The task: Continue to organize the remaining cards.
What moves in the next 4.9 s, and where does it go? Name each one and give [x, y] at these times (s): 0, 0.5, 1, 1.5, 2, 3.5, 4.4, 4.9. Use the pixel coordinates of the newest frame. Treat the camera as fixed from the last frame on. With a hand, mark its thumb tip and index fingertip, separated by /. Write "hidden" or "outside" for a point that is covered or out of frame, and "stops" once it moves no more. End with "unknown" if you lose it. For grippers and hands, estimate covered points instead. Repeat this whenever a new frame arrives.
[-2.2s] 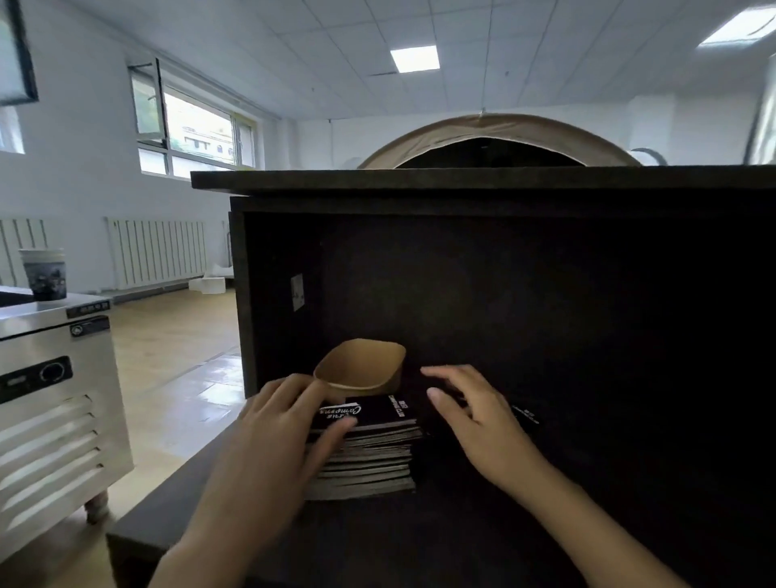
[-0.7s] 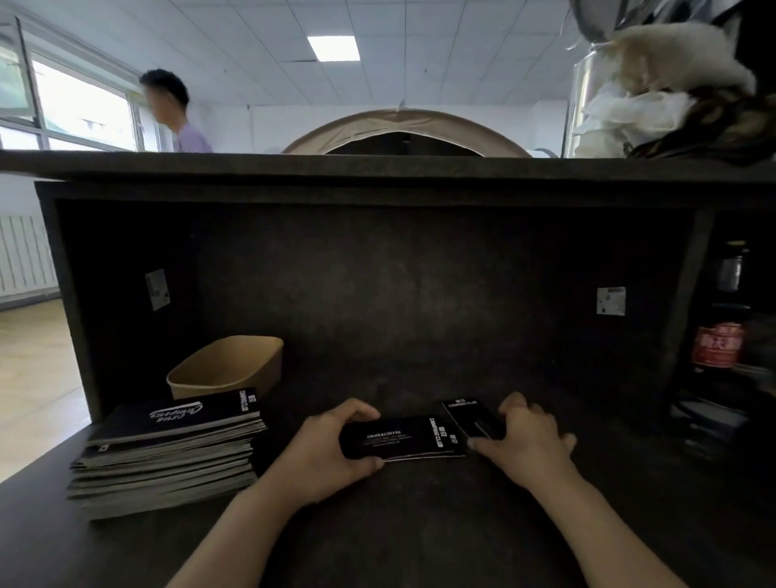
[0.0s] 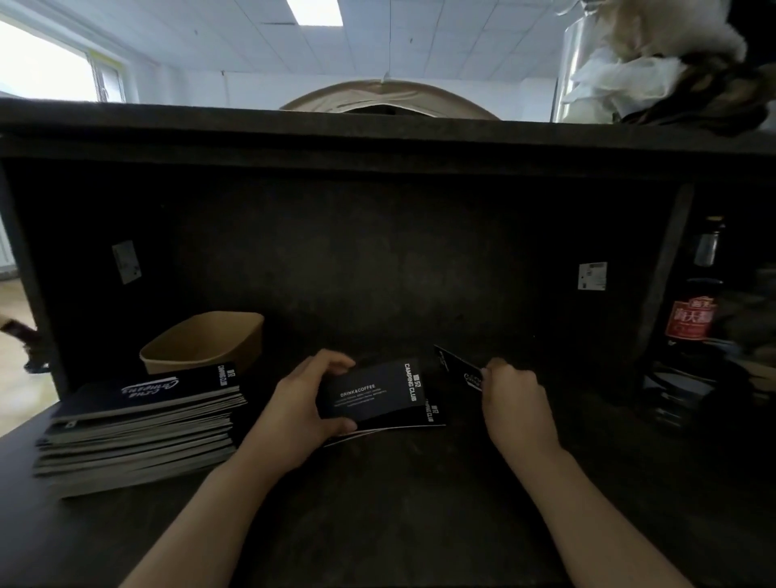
thin bunch of black cards: [378, 396] [378, 412] [395, 411] [361, 351] [390, 417] [389, 408] [387, 414] [386, 427]
black printed card: [463, 370] [412, 377] [401, 414] hidden hidden hidden hidden hidden
black printed card: hidden hidden hidden [382, 410] [412, 388] hidden hidden hidden
left hand: [355, 427]/[360, 369] [359, 421]/[360, 343] [372, 418]/[384, 369] [337, 366]/[344, 356] [366, 408]/[372, 401] [364, 417]/[378, 357] [368, 422]/[379, 351] [367, 423]/[383, 403]
right hand: [481, 378]/[484, 374] [453, 385]/[431, 367] [429, 396]/[417, 371] [412, 422]/[408, 393] [440, 416]/[428, 371] [449, 376]/[427, 375] [435, 381]/[413, 392] [431, 414]/[417, 371]

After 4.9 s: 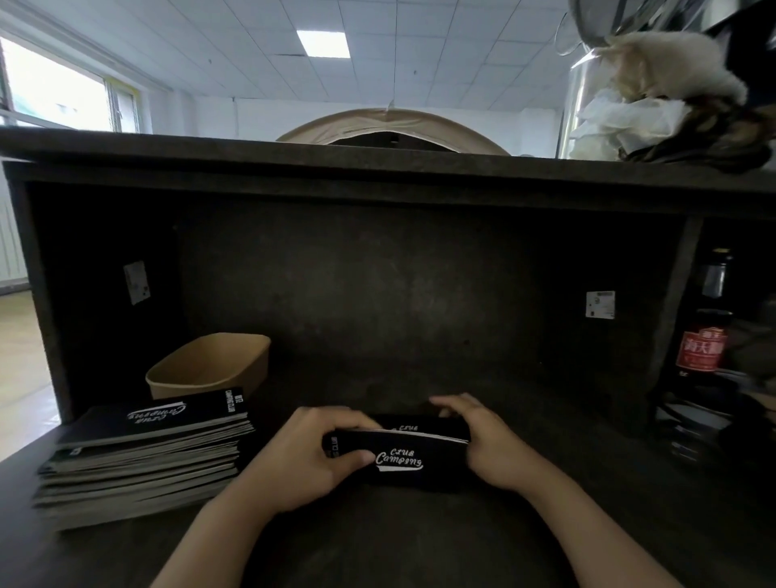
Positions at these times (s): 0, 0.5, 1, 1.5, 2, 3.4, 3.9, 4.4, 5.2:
thick stack of black cards: [145, 456] [145, 456] [145, 456] [145, 456] [145, 456] [145, 456] [145, 456] [145, 456] [169, 464]
thin bunch of black cards: [396, 458] [395, 456] [396, 455] [395, 453] [391, 444] [259, 367] [147, 414] [165, 417] hidden
black printed card: [415, 424] [427, 414] [430, 423] [427, 412] hidden hidden hidden hidden hidden
left hand: [377, 453]/[394, 433] [378, 452]/[392, 433] [376, 451]/[388, 434] [376, 449]/[390, 424] [370, 442]/[389, 420] [208, 366]/[242, 348] [125, 413]/[121, 396] [131, 421]/[132, 406] [149, 437]/[131, 414]
right hand: [440, 443]/[425, 399] [451, 431]/[452, 394] [448, 439]/[443, 404] [453, 413]/[450, 403] [444, 445]/[439, 407] [283, 373]/[255, 352] [195, 401]/[187, 386] [209, 390]/[231, 372] [221, 408]/[249, 423]

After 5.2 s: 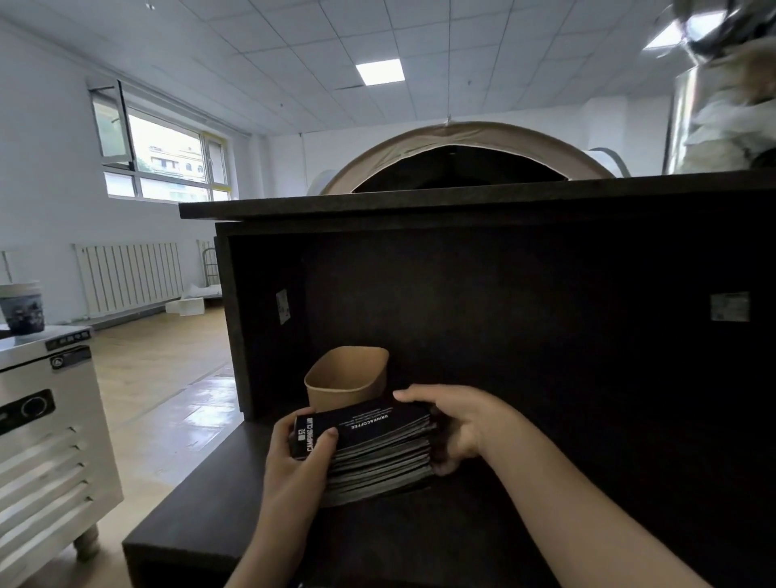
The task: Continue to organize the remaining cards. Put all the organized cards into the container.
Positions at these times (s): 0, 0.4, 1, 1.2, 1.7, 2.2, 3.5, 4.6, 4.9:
brown paper container: [347, 376] [347, 376] [347, 376] [347, 376] [347, 376] [347, 376] [347, 376] [521, 435] [542, 466]
thick stack of black cards: [367, 449] [384, 458] [379, 454] [382, 459] [488, 447] [489, 453] [494, 452] [571, 368] [546, 405]
left hand: [335, 429]/[322, 410] [358, 442]/[343, 409] [344, 436]/[331, 407] [354, 442]/[338, 409] [483, 504]/[433, 389] [437, 418]/[428, 388] [491, 494]/[455, 397] [498, 440]/[500, 443] [531, 459]/[494, 447]
right hand: [386, 407]/[400, 421] [391, 426]/[402, 424] [395, 415]/[402, 431] [391, 434]/[392, 432] [504, 478]/[506, 381] [516, 408]/[505, 388] [518, 504]/[507, 432] [579, 414]/[589, 361] [554, 446]/[569, 384]

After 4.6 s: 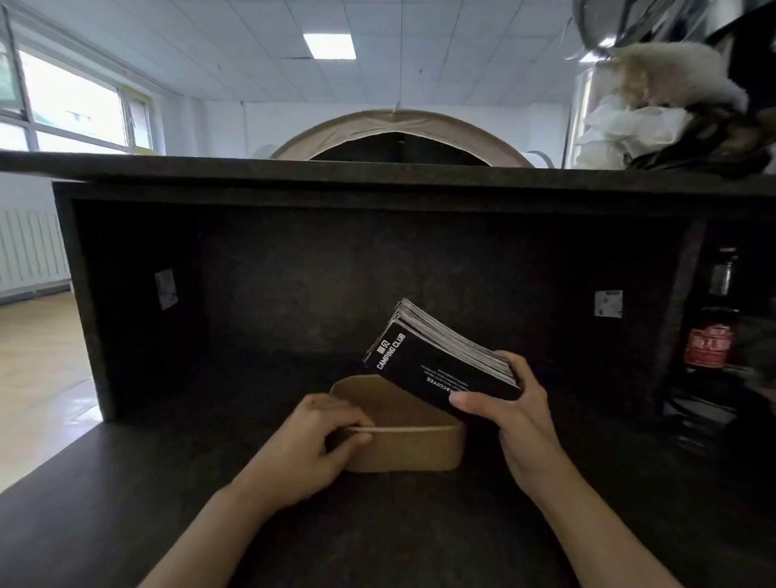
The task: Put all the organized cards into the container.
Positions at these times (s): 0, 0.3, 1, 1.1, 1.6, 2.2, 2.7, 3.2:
brown paper container: [400, 430] [411, 463] stops
thick stack of black cards: [441, 363] [417, 400] [416, 407] [415, 408] [414, 422] [407, 423] [418, 422] [410, 425]
left hand: [373, 436]/[378, 440] [394, 458]/[368, 445] [388, 422]/[364, 343] [387, 424]/[365, 343] [375, 418]/[373, 371] [369, 418]/[378, 372] [382, 401]/[380, 370] [381, 407]/[381, 373]
right hand: [449, 409]/[472, 354] [428, 441]/[451, 377] [436, 447]/[444, 378] [436, 447]/[442, 376] [449, 384]/[449, 346] [440, 413]/[437, 376] [452, 397]/[445, 374] [431, 401]/[445, 363]

